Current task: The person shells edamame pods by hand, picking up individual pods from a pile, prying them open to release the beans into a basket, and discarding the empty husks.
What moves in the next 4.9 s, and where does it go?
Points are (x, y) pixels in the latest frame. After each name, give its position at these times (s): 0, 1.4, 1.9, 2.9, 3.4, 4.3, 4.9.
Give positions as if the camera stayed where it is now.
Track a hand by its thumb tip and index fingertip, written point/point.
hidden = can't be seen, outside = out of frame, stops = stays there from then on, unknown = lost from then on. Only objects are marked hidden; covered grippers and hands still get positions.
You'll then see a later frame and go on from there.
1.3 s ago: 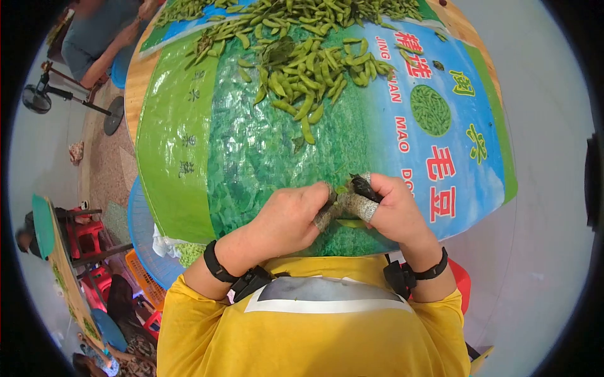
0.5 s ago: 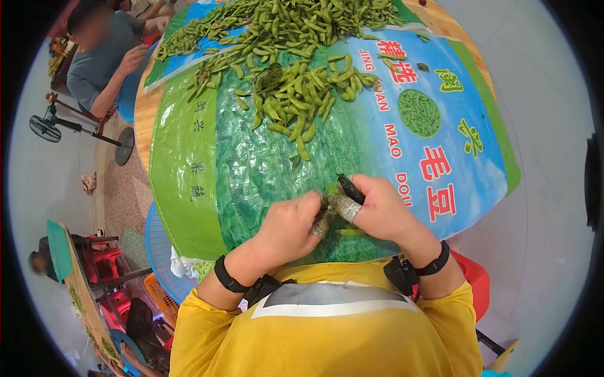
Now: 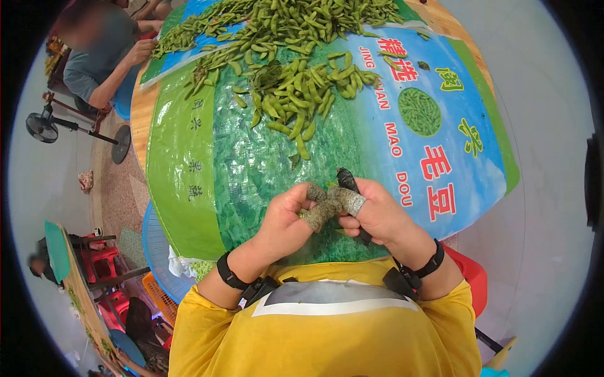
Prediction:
small black-handled knife: (348, 185) (340, 153) (346, 176) (334, 188) (342, 201) (354, 188) (351, 180)
green edamame pod: (302, 147) (315, 159) (316, 178) (317, 181) (324, 202) (332, 201) (329, 190)
left hand: (328, 205)/(329, 203) (289, 176)/(302, 190) (308, 194)/(314, 197) (312, 199)/(309, 196) (324, 216)/(306, 215) (329, 212)/(332, 207) (325, 206)/(330, 208)
right hand: (335, 195)/(331, 201) (316, 166)/(317, 161) (327, 189)/(325, 189) (330, 200)/(315, 179) (344, 210)/(324, 202) (340, 200)/(338, 198) (336, 194)/(335, 194)

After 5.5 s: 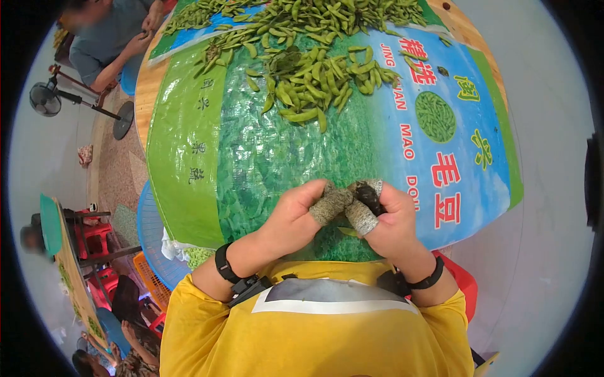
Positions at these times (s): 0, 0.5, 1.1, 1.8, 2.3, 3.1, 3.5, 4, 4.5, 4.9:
small black-handled knife: (368, 198) (359, 165) (346, 154) (351, 183) (353, 196) (358, 181) (377, 169) (357, 167) (302, 115) (337, 151)
green edamame pod: (349, 195) (344, 223) stops
green edamame pod: (322, 120) (322, 120) (325, 178) (331, 176) (332, 191) (340, 200) (344, 179) (339, 194) (332, 188) hidden
green edamame pod: (302, 116) (302, 116) (302, 116) (302, 116) (302, 116) (302, 116) (302, 116) (302, 116) (291, 116) (319, 162)
handful of shelled green beans: hidden (287, 210) hidden hidden (303, 204) hidden hidden hidden hidden hidden
left hand: (339, 202)/(341, 206) (292, 180)/(306, 192) (328, 195)/(333, 192) (322, 195)/(318, 192) (332, 210)/(328, 202) (335, 203)/(334, 212) (323, 185)/(331, 192) (321, 189)/(327, 195) (280, 172)/(298, 173) (316, 192)/(322, 192)
right hand: (347, 205)/(351, 193) (344, 178)/(360, 178) (333, 168)/(332, 172) (345, 196)/(330, 175) (351, 206)/(333, 196) (342, 195)/(343, 198) (349, 177)/(352, 175) (347, 169)/(346, 183) (303, 126)/(310, 112) (325, 165)/(326, 171)

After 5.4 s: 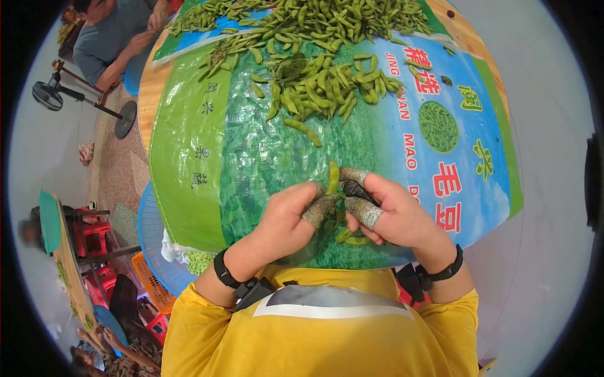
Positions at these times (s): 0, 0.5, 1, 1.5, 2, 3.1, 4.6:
small black-handled knife: (358, 191) (354, 198) (356, 206) (366, 188) (362, 182) (372, 187) (362, 198)
green edamame pod: (333, 178) (338, 187) (334, 198) (339, 212) (343, 213) (347, 194) (342, 230)
left hand: (322, 207)/(321, 204) (338, 207)/(338, 207) (324, 196)/(333, 210) (339, 201)/(345, 218) (333, 201)/(339, 207) (333, 209)/(347, 213) (337, 219)/(339, 230)
right hand: (357, 206)/(337, 183) (351, 209)/(335, 193) (351, 217)/(336, 200) (351, 196)/(351, 204) (349, 188)/(346, 194) (352, 199)/(349, 200) (354, 210)/(346, 208)

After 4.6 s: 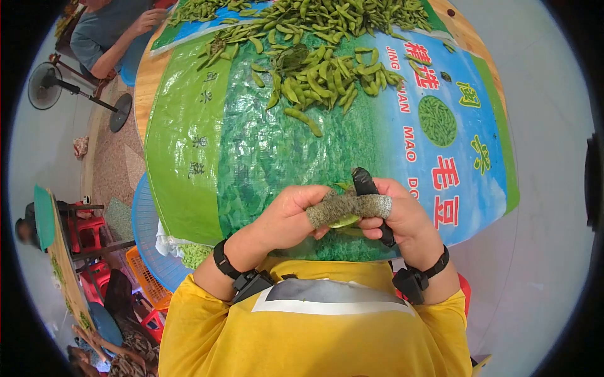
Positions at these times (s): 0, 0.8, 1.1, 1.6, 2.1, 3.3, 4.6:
small black-handled knife: (365, 187) (369, 172) (340, 142) (349, 140) (361, 164) (360, 206) (368, 180)
green edamame pod: (343, 220) (342, 194) (345, 188) hidden hidden hidden hidden
green edamame pod: (314, 127) (314, 127) (314, 127) (333, 168) (325, 173) hidden (347, 200)
handful of shelled green beans: hidden hidden (276, 196) hidden hidden hidden (319, 220)
left hand: (340, 207)/(341, 219) (317, 175)/(329, 187) (275, 165)/(292, 180) (310, 175)/(319, 178) (329, 192)/(334, 191) (337, 197)/(341, 195) (332, 192)/(341, 197)
right hand: (358, 199)/(349, 197) (346, 187)/(345, 188) (322, 158)/(340, 150) (329, 151)/(330, 158) (348, 178)/(342, 165) (352, 212)/(335, 185) (345, 192)/(352, 184)

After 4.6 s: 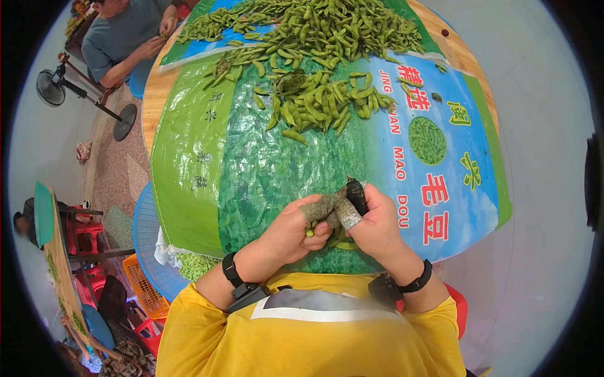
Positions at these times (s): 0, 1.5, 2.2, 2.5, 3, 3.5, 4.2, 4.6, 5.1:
small black-handled knife: (357, 196) (351, 184) (339, 164) (351, 181) (346, 200) (350, 205) (355, 210) (349, 213) (349, 222)
green edamame pod: (338, 215) (323, 200) hidden hidden hidden hidden hidden hidden hidden
green edamame pod: (294, 136) (294, 136) (306, 166) (311, 180) (323, 188) (329, 205) (333, 199) (329, 206) (335, 212)
handful of shelled green beans: (311, 232) (287, 222) (272, 205) (285, 222) hidden hidden hidden hidden hidden
left hand: (323, 207)/(332, 211) (298, 187)/(309, 197) (273, 172)/(288, 190) (301, 192)/(311, 200) (320, 209)/(324, 211) (329, 220)/(325, 224) (331, 216)/(328, 218) (323, 225)/(316, 220) (319, 223)/(331, 225)
right hand: (335, 207)/(342, 200) (335, 199)/(335, 198) (328, 173)/(325, 156) (338, 191)/(337, 172) (345, 214)/(329, 189) (336, 224)/(318, 208) (357, 227)/(340, 199) (348, 223)/(331, 203) (351, 228)/(331, 215)

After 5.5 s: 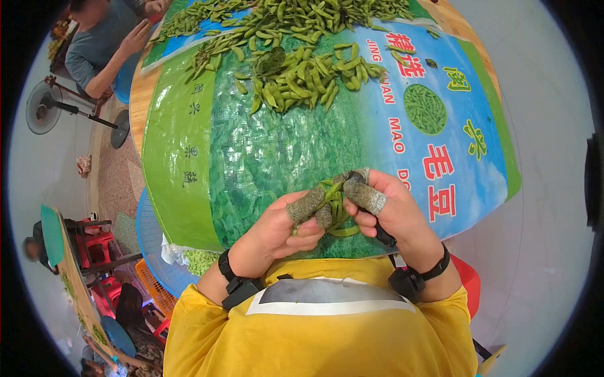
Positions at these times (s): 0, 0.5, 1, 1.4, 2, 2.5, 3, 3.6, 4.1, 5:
small black-handled knife: (360, 182) (360, 177) (354, 197) (351, 193) (342, 194) (343, 203) (348, 204) (356, 199) (355, 200) (376, 192)
green edamame pod: (331, 191) (329, 186) (316, 178) (314, 180) (320, 184) (325, 195) (327, 211) (323, 201) (330, 196) (342, 186)
handful of shelled green beans: (294, 230) (292, 220) (290, 210) (289, 203) (294, 206) (299, 209) (304, 205) (309, 201) (308, 199) (297, 190)
left hand: (310, 196)/(327, 204) (314, 199)/(325, 207) (313, 191)/(323, 200) (318, 196)/(328, 189) (317, 204)/(321, 199) (325, 213)/(332, 213) (319, 199)/(328, 212) (314, 203)/(331, 196) (332, 194)/(336, 188) (317, 183)/(325, 183)
right hand: (350, 187)/(340, 185) (347, 187)/(342, 188) (335, 203)/(338, 186) (343, 208)/(340, 176) (343, 208)/(326, 177) (338, 212)/(322, 198) (342, 221)/(332, 199) (336, 209)/(345, 189) (335, 215)/(341, 206) (355, 201)/(358, 187)

